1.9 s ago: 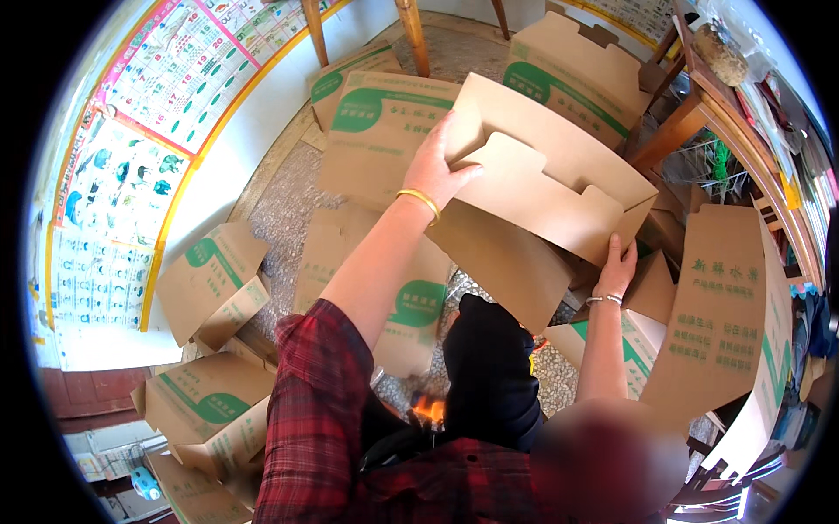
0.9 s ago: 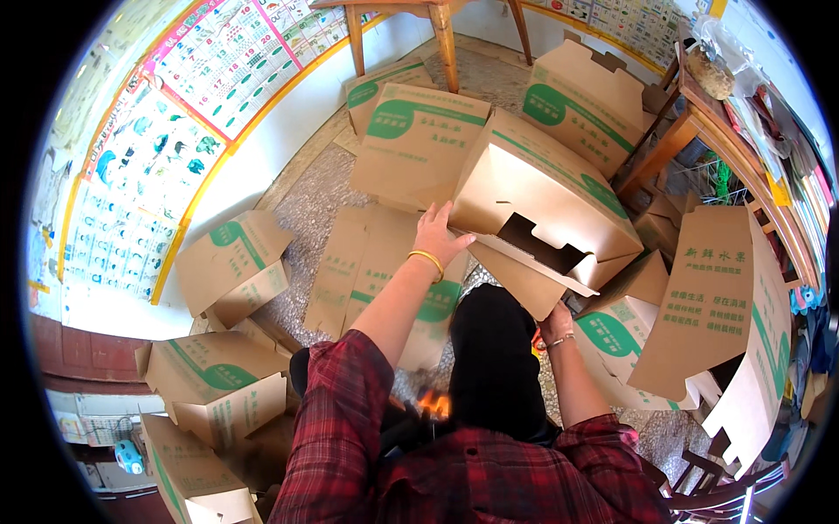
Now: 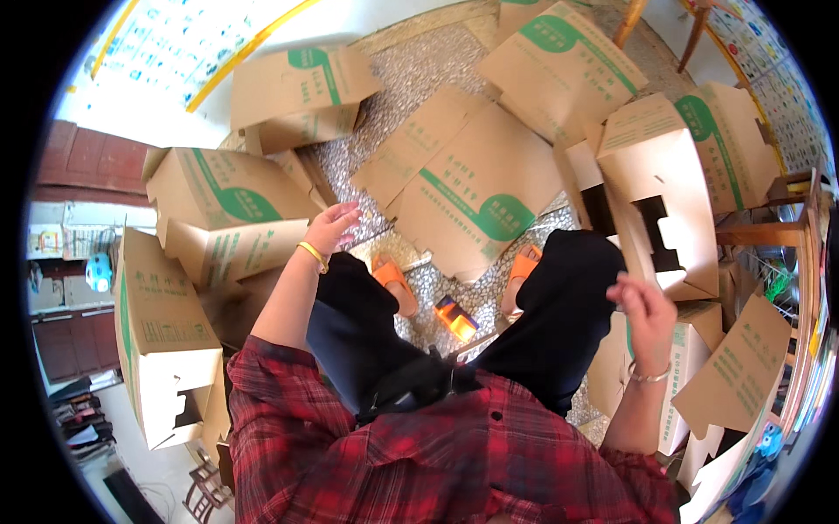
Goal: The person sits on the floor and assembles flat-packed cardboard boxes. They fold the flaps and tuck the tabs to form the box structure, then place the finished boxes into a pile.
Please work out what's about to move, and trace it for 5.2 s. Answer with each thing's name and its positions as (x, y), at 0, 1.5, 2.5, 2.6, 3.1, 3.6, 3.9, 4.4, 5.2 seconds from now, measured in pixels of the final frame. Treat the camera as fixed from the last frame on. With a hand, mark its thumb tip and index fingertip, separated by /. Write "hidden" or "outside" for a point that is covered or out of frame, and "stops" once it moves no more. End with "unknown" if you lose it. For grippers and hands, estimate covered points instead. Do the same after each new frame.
brown cardboard box with green print: (459, 177) (465, 188) (405, 92) (403, 117) (375, 185) (332, 157) (331, 167) (412, 246) (398, 228)
left hand: (356, 213)/(358, 206) (296, 268)/(301, 264) (298, 284)/(303, 280) (303, 279)/(305, 274) (193, 272)/(234, 221) (216, 257)/(226, 223) (279, 205)/(288, 189) (372, 224)/(375, 221) (376, 254)/(356, 217)
right hand: (620, 289)/(615, 276) (499, 250)/(501, 260) (488, 164)/(470, 163) (486, 190)/(461, 191) (487, 277)/(462, 239) (510, 210)/(515, 186) (436, 279)/(429, 224) (400, 296)/(398, 254) (432, 261)/(422, 241)

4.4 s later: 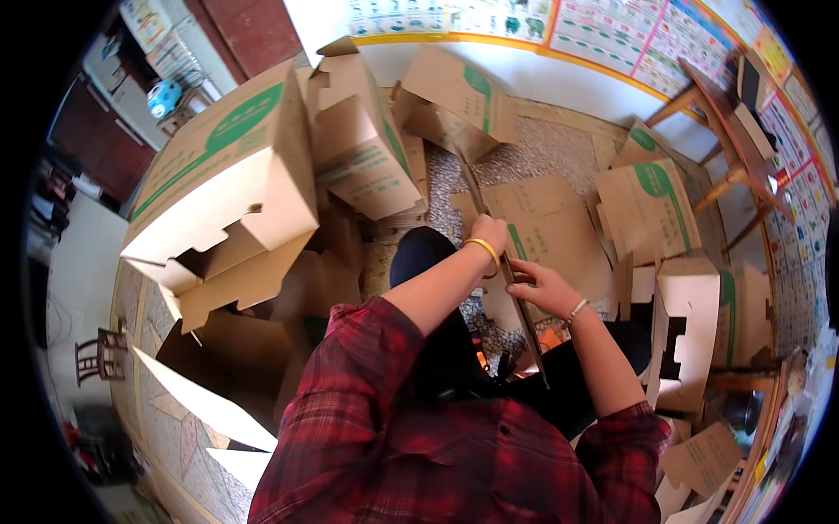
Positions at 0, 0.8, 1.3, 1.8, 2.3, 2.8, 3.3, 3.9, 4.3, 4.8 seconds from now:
brown cardboard box with green print: (505, 269) (515, 246) (558, 226) (549, 235) (556, 231) (552, 233) (553, 238) (539, 239) (552, 242) (556, 245)
left hand: (503, 231)/(500, 232) (511, 249)/(499, 217) (496, 270)/(500, 242) (484, 246)/(493, 215) (506, 242)/(499, 199) (497, 231)/(505, 200) (497, 234)/(506, 210) (492, 239)/(500, 210) (496, 239)/(502, 204) (503, 244)/(508, 209)
right hand: (510, 289)/(513, 262) (545, 278)/(537, 263) (614, 229)/(614, 231) (607, 241)/(605, 242) (595, 237)/(597, 218) (601, 236)/(602, 226) (608, 229)/(609, 227) (585, 233)/(588, 225) (551, 236)/(570, 210) (542, 250)/(557, 222)

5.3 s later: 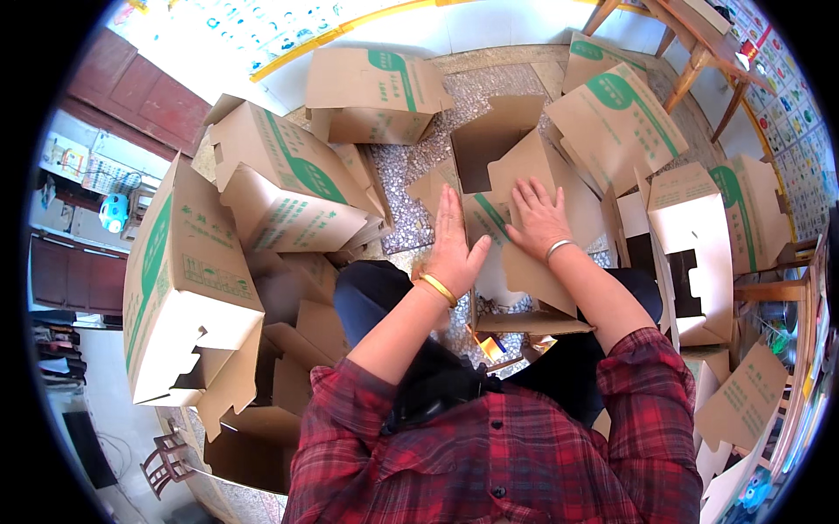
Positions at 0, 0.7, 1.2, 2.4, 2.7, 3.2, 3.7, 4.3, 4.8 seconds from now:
brown cardboard box with green print: (522, 216) (509, 217) (518, 216) (508, 214) (511, 214) (516, 214) (514, 215) (507, 215) (502, 218)
left hand: (482, 239)/(449, 190) (444, 239)/(430, 198) (449, 239)/(442, 190) (497, 256)/(486, 203) (497, 254)/(486, 201) (481, 244)/(469, 198) (485, 244)/(473, 203) (497, 245)/(480, 204) (488, 254)/(471, 211)
right hand: (511, 227)/(518, 189) (503, 225)/(510, 189) (504, 225)/(512, 190) (508, 224)/(513, 191) (513, 291)/(516, 227) (528, 295)/(527, 241) (546, 291)/(545, 240) (546, 293)/(547, 241) (562, 291)/(561, 246)

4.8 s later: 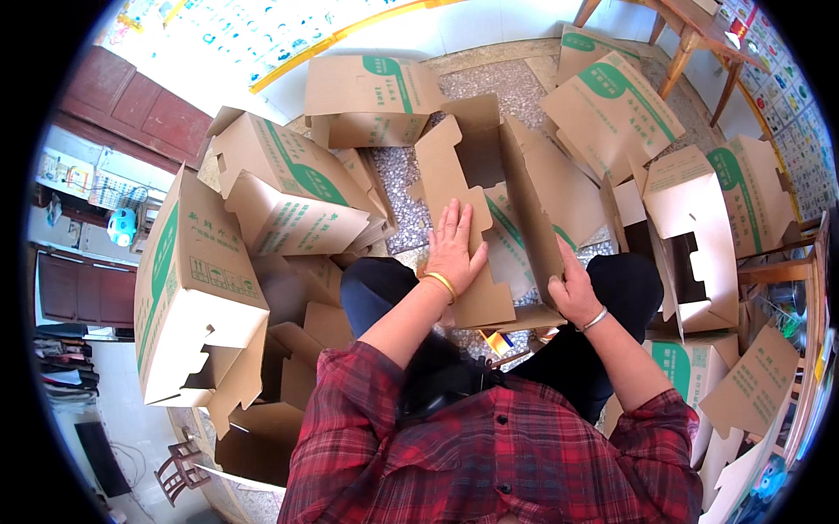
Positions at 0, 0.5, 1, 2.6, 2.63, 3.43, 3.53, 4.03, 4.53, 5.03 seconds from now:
brown cardboard box with green print: (496, 210) (500, 213) (517, 213) (510, 211) (512, 210) (523, 225) (524, 226) (517, 230) (500, 228) (494, 235)
left hand: (485, 245)/(466, 205) (496, 250)/(480, 211) (533, 334)/(528, 264) (461, 119)/(445, 88) (464, 116)/(450, 87) (472, 150)/(477, 141) (469, 150)/(475, 141) (482, 189)/(494, 175) (476, 196)/(488, 183) (460, 194)/(425, 160)
right hand: (559, 278)/(555, 233) (564, 269)/(562, 232) (584, 253)/(580, 227) (564, 287)/(571, 260) (565, 287)/(572, 260) (582, 279)/(585, 261) (583, 278)/(585, 262) (584, 277)/(587, 257) (544, 307)/(539, 273) (535, 308)/(529, 277)

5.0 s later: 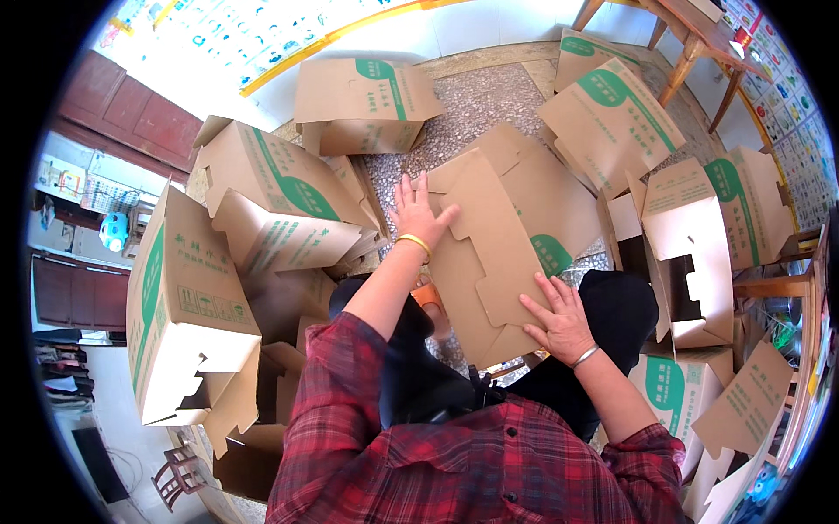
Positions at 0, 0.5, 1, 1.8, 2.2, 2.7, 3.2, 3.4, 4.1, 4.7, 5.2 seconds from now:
brown cardboard box with green print: (488, 255) (483, 256) (481, 255) (520, 201) (489, 181) (663, 52) (747, 217) (742, 218) (742, 208) (707, 199) (707, 199)
flat cardboard box with green print: (551, 186) (551, 186) (551, 186) (551, 186) (551, 186) (551, 186) (551, 186) (551, 186) (551, 186) (551, 186) (504, 203)
left hand: (453, 211)/(416, 175) (454, 237)/(416, 221) (455, 277)/(462, 276) (482, 283)/(440, 224) (463, 279)/(442, 227) (642, 160)/(627, 94) (724, 255)/(715, 247) (714, 260)/(698, 244) (493, 160)/(500, 161) (355, 303)/(356, 292) (356, 285)/(363, 279)
right hand: (529, 330)/(524, 300) (537, 313)/(555, 276) (517, 317)/(536, 277) (531, 320)/(542, 290) (527, 316)/(545, 264) (748, 281)/(820, 217) (776, 290)/(800, 244) (778, 278)/(794, 238) (770, 243)/(782, 205) (505, 253)/(507, 256) (529, 282)/(525, 290)

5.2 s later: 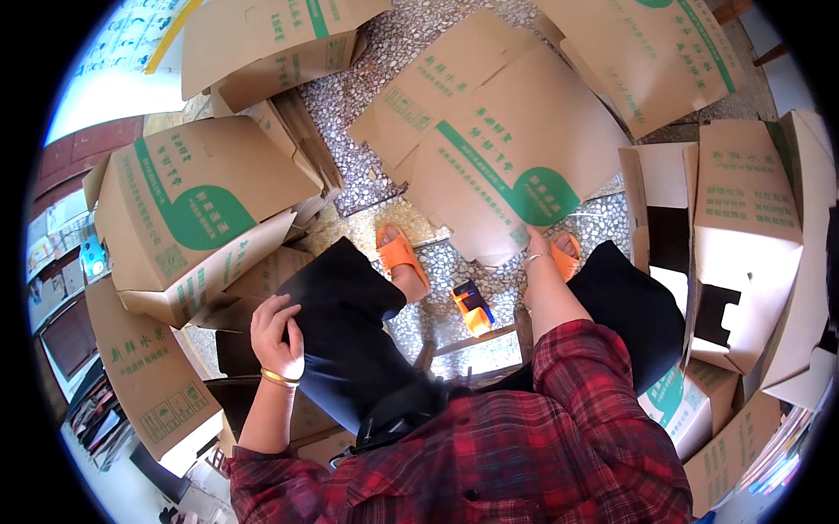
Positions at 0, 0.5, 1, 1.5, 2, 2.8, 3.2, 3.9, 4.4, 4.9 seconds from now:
flat cardboard box with green print: (485, 138) (488, 138) (480, 132) (478, 133) (471, 127) (443, 119) (440, 123) (509, 131) (516, 225) (412, 340)
left hand: (289, 320)/(295, 310) (293, 319)/(297, 308) (293, 320)/(298, 309) (294, 312)/(299, 298) (292, 311)/(296, 295) (304, 315)/(305, 305) (306, 331)/(308, 326) (314, 323)/(311, 321) (311, 334)/(311, 328) (331, 319)/(317, 273)
right hand: (526, 220)/(522, 225) (530, 222)/(525, 234) (528, 212)/(521, 222) (528, 194)/(525, 205) (527, 190)/(522, 203) (524, 163)/(515, 162) (524, 134)/(518, 134) (618, 81)/(594, 79) (635, 166)/(637, 173) (390, 257)/(428, 224)

